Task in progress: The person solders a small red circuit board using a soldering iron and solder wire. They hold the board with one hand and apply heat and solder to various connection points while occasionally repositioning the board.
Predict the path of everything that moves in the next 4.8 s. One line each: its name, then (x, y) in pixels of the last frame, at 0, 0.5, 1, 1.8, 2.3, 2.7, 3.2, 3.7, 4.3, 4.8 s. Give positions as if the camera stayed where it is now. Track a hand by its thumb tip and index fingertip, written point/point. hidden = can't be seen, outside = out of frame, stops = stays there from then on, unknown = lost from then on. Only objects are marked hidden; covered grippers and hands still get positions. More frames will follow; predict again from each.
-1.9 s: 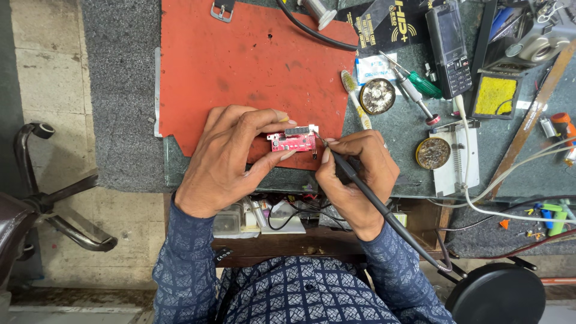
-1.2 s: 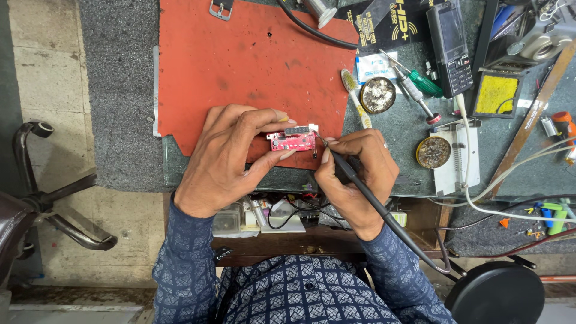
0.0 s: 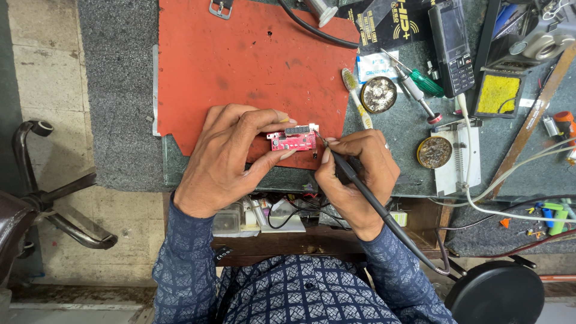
small red circuit board: (293, 139) (297, 143) (298, 127) (297, 122) (298, 119) (292, 115) (288, 124) (278, 111) (281, 131) (272, 118)
black soldering iron: (367, 192) (369, 196) (371, 180) (371, 175) (370, 172) (364, 166) (360, 174) (357, 155) (370, 170) (366, 157)
left hand: (282, 156)/(278, 114) (284, 160)/(281, 119) (285, 145)/(282, 101) (285, 140)/(282, 97) (286, 138)/(283, 95) (282, 134)/(279, 93) (278, 142)/(276, 103) (269, 128)/(264, 86) (285, 150)/(275, 103) (271, 127)/(256, 81)
right hand: (327, 151)/(340, 150) (330, 157)/(341, 156) (329, 139)/(342, 137) (329, 135)/(341, 133) (329, 132)/(342, 130) (324, 129)/(336, 127) (320, 136)/(330, 134) (327, 121)/(337, 118) (344, 135)/(352, 130) (342, 111)/(347, 104)

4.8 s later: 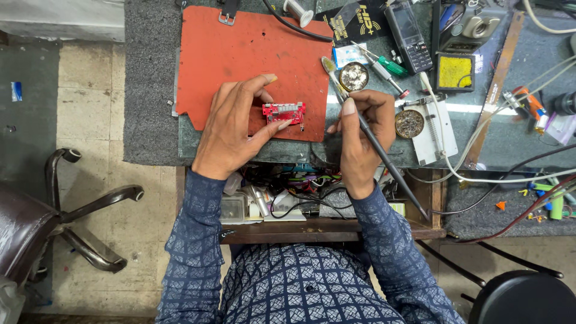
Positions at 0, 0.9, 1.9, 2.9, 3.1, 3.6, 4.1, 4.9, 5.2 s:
small red circuit board: (284, 113) (300, 108) (311, 121) (304, 124) (303, 123) (296, 125) (299, 121) (291, 114) (287, 105)
black soldering iron: (378, 148) (359, 133) (368, 142) (358, 152) (357, 151) (351, 150) (354, 149) (348, 147) (336, 146)
left hand: (283, 124)/(269, 76) (277, 119)/(271, 62) (294, 142)/(275, 78) (298, 148)/(267, 84) (297, 146)/(265, 82) (293, 143)/(258, 76) (295, 145)/(269, 79) (287, 131)/(281, 88) (276, 114)/(269, 76)
right hand: (351, 104)/(356, 98) (315, 122)/(329, 101) (324, 134)/(345, 118) (321, 131)/(330, 119) (319, 130)/(328, 119) (313, 130)/(320, 121) (316, 129)/(325, 117) (307, 130)/(322, 111) (296, 129)/(315, 110)

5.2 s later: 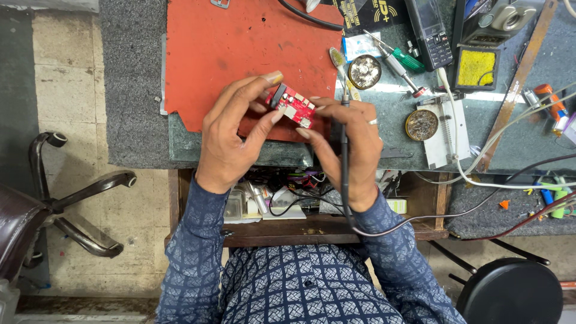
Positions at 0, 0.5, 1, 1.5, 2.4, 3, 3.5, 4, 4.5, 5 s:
small red circuit board: (292, 105) (296, 84) (296, 83) (297, 85) (309, 87) (315, 90) (320, 92) (321, 101) (324, 100) (326, 91)
black soldering iron: (345, 149) (337, 136) (339, 135) (336, 136) (377, 176) (357, 189) (381, 182) (377, 188) (380, 186) (385, 176)
left hand: (281, 114)/(274, 75) (283, 80)/(285, 50) (283, 78)/(289, 55) (291, 78)/(292, 58) (303, 84)/(306, 39) (319, 92)/(323, 51) (327, 99)/(332, 63) (327, 102)/(329, 77) (334, 103)/(334, 78) (330, 89)/(326, 73)
right hand: (302, 130)/(323, 112) (296, 114)/(319, 90) (305, 112)/(318, 88) (305, 111)/(318, 92) (357, 130)/(353, 106) (331, 154)/(334, 141) (342, 146)/(352, 140) (336, 155)/(348, 148) (340, 151)/(350, 143) (343, 139)/(355, 132)

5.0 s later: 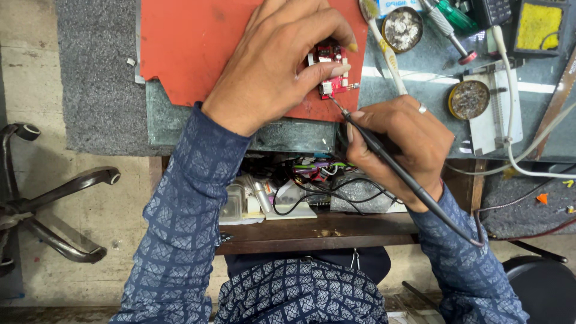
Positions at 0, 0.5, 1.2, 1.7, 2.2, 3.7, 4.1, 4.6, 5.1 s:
small red circuit board: (330, 72) (331, 56) (329, 68) (329, 75) (326, 80) stops
black soldering iron: (399, 170) (407, 150) (401, 165) (385, 174) (378, 180) stops
left hand: (334, 70)/(331, 50) (343, 54)/(338, 29) (334, 68)/(328, 49) (336, 75)/(329, 52) (336, 78)/(332, 62) stops
right hand: (349, 128)/(363, 120) (351, 111)/(366, 102) (348, 126)/(359, 115) (344, 130)/(353, 126) (340, 134)/(349, 132) stops

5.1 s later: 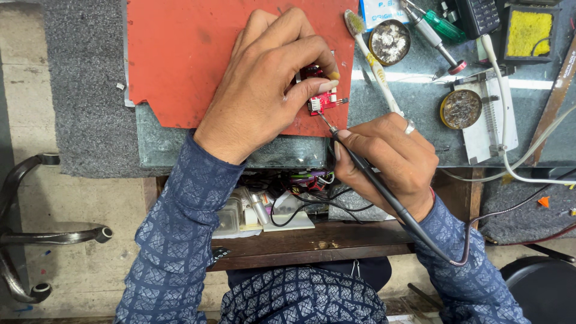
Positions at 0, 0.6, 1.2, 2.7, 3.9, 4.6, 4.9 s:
small red circuit board: (320, 88) (319, 89) (319, 90) (319, 94) (314, 98) (312, 105) (313, 106)
black soldering iron: (377, 184) (377, 185) (378, 186) (379, 190) (375, 194) (371, 202) (372, 202)
left hand: (331, 88)/(325, 70) (330, 88)/(323, 70) (331, 90)/(324, 72) (330, 92)/(323, 75) (320, 97)/(318, 84) (316, 105)/(319, 93) (316, 105)/(320, 93)
right hand: (336, 144)/(344, 137) (335, 143)/(344, 137) (336, 144)/(345, 138) (338, 147)/(345, 141) (330, 154)/(340, 147) (326, 167)/(336, 153) (327, 165)/(336, 154)

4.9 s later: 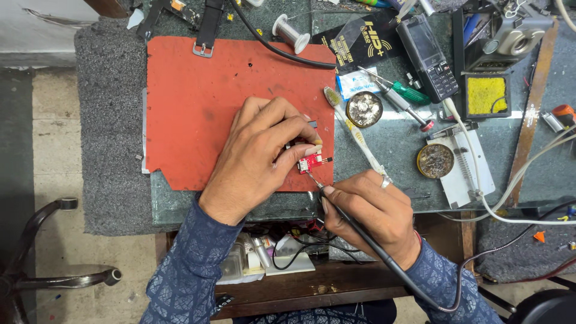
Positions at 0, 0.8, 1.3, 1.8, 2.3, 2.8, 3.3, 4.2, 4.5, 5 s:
small red circuit board: (306, 151) (307, 146) (309, 143) stops
black soldering iron: (365, 238) (359, 312) (358, 310) (358, 308) (374, 234) stops
left hand: (309, 149)/(311, 140) (310, 144)/(312, 136) (310, 140)/(310, 131) (314, 139)/(316, 130) (320, 141)/(316, 130) stops
right hand: (322, 203)/(329, 193) (378, 320)/(385, 316) (378, 321)/(388, 323) (362, 316)/(356, 302) (338, 198)/(340, 190) (338, 197)/(337, 189) stops

